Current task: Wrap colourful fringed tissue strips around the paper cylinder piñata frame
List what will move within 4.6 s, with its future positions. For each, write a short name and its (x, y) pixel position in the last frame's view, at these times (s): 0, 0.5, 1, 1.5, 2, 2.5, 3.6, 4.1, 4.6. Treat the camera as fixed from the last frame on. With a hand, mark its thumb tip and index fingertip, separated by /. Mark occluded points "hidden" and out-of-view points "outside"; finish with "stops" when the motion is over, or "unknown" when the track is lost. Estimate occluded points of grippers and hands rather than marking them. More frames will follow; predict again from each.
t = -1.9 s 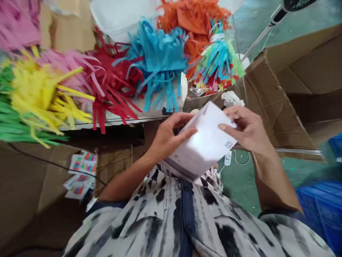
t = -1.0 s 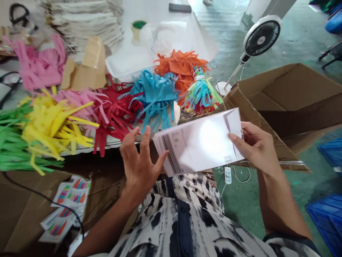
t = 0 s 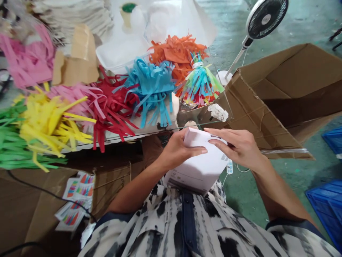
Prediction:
white printed packaging envelope: (198, 161) (196, 163) (195, 159) (195, 159) (185, 161) (165, 119) (72, 119) stops
brown backing paper sheet: (76, 61) (76, 61) (76, 61) (76, 61) (76, 61) (76, 61) (134, 56) (163, 101) (116, 83)
left hand: (212, 152)/(203, 138) (206, 158)/(203, 142) (204, 151)/(200, 140) (196, 134)/(193, 136) (170, 137)/(177, 137) (109, 64)/(106, 43) unknown
right hand: (212, 143)/(203, 131) (208, 146)/(201, 134) (207, 143)/(202, 139) (208, 140)/(207, 143) (202, 142)/(200, 141) (153, 46)/(159, 48) unknown

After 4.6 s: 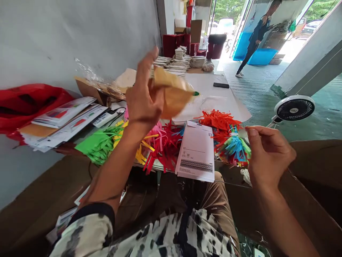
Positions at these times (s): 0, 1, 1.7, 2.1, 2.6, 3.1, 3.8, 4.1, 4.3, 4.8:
white printed packaging envelope: (197, 151) (194, 154) (190, 157) (190, 156) (191, 157) (189, 158) (193, 155) (181, 153) (186, 111) (193, 159)
brown backing paper sheet: (186, 138) (155, 115) stops
right hand: (247, 130)/(246, 129) (204, 123)/(205, 125) (201, 131)/(200, 131) (206, 124)/(206, 129) (202, 133)/(202, 133) (199, 138)/(198, 134) (213, 142)/(205, 127) (204, 135)/(200, 126) (209, 126)/(205, 124) (207, 166)/(207, 151)

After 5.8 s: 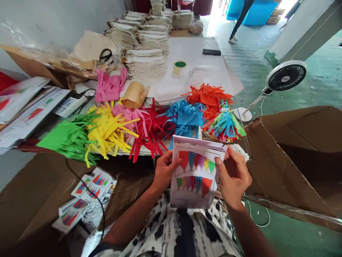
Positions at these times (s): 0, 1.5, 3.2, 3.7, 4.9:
white printed packaging envelope: (196, 172) (198, 177) (185, 126) (181, 128) (190, 124)
multicoloured tassel bundle: (226, 124) (226, 124) (246, 130) (218, 132) (217, 156)
left hand: (183, 159)/(181, 156) (178, 159)/(175, 155) (216, 137)/(216, 124) (209, 136)/(214, 127) (196, 140)/(194, 138)
right hand: (216, 160)/(229, 148) (218, 169)/(222, 161) (247, 137)/(242, 129) (213, 148)/(213, 142) (219, 165)/(217, 154)

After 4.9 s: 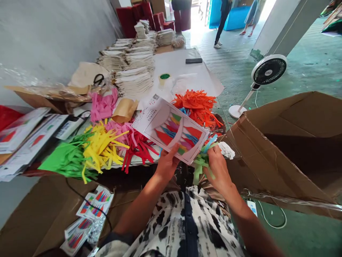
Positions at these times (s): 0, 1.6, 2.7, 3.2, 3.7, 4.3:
white printed packaging envelope: (171, 130) (193, 142) (179, 195) (181, 190) (190, 169) (190, 184)
multicoloured tassel bundle: (204, 157) hidden hidden hidden (194, 152) (191, 161)
left hand: (178, 144)/(178, 142) (194, 153)/(194, 149) (174, 199)/(186, 181) (175, 196)/(179, 181) (183, 182)/(181, 176) (189, 173)/(187, 168)
right hand: (205, 165)/(202, 155) (198, 160)/(196, 149) unknown

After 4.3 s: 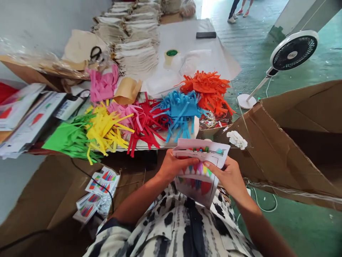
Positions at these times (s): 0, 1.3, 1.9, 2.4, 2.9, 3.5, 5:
white printed packaging envelope: (199, 171) (193, 168) (192, 170) (194, 169) (194, 169) (195, 168) (205, 172)
left hand: (199, 161)/(195, 156) (180, 157)/(176, 150) (179, 146)/(175, 142) (186, 148)/(186, 144) (185, 147)/(185, 145) (185, 144)/(186, 143) (209, 161)/(206, 146)
right hand: (204, 164)/(205, 158) (216, 160)/(213, 152) (216, 156)/(217, 151) (214, 154)/(211, 152) (215, 155)/(211, 152) (217, 153)/(211, 149) (226, 162)/(221, 156)

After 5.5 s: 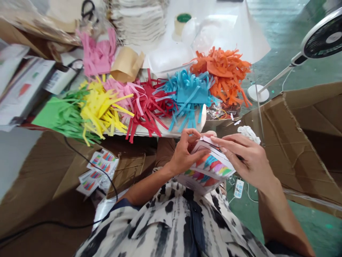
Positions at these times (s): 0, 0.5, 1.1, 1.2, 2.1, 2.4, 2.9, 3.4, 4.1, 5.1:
white printed packaging envelope: (206, 166) (204, 168) (203, 168) (204, 168) (203, 169) (202, 168) (203, 170) (200, 169) stops
left hand: (211, 153)/(200, 140) (204, 151)/(201, 142) (203, 148)/(198, 141) (204, 149)/(199, 142) (200, 142)/(193, 143) (199, 143)/(194, 141) (199, 152)/(199, 147) (197, 147)/(195, 144) (194, 145)/(194, 141) (193, 147)/(194, 132)
right hand: (225, 151)/(212, 140) (223, 151)/(211, 141) (221, 149)/(209, 143) (219, 150)/(210, 142) (221, 151)/(210, 143) (218, 151)/(207, 144) (218, 150)/(207, 142) (214, 150)/(205, 143) (212, 149)/(205, 143) (213, 150)/(200, 146)

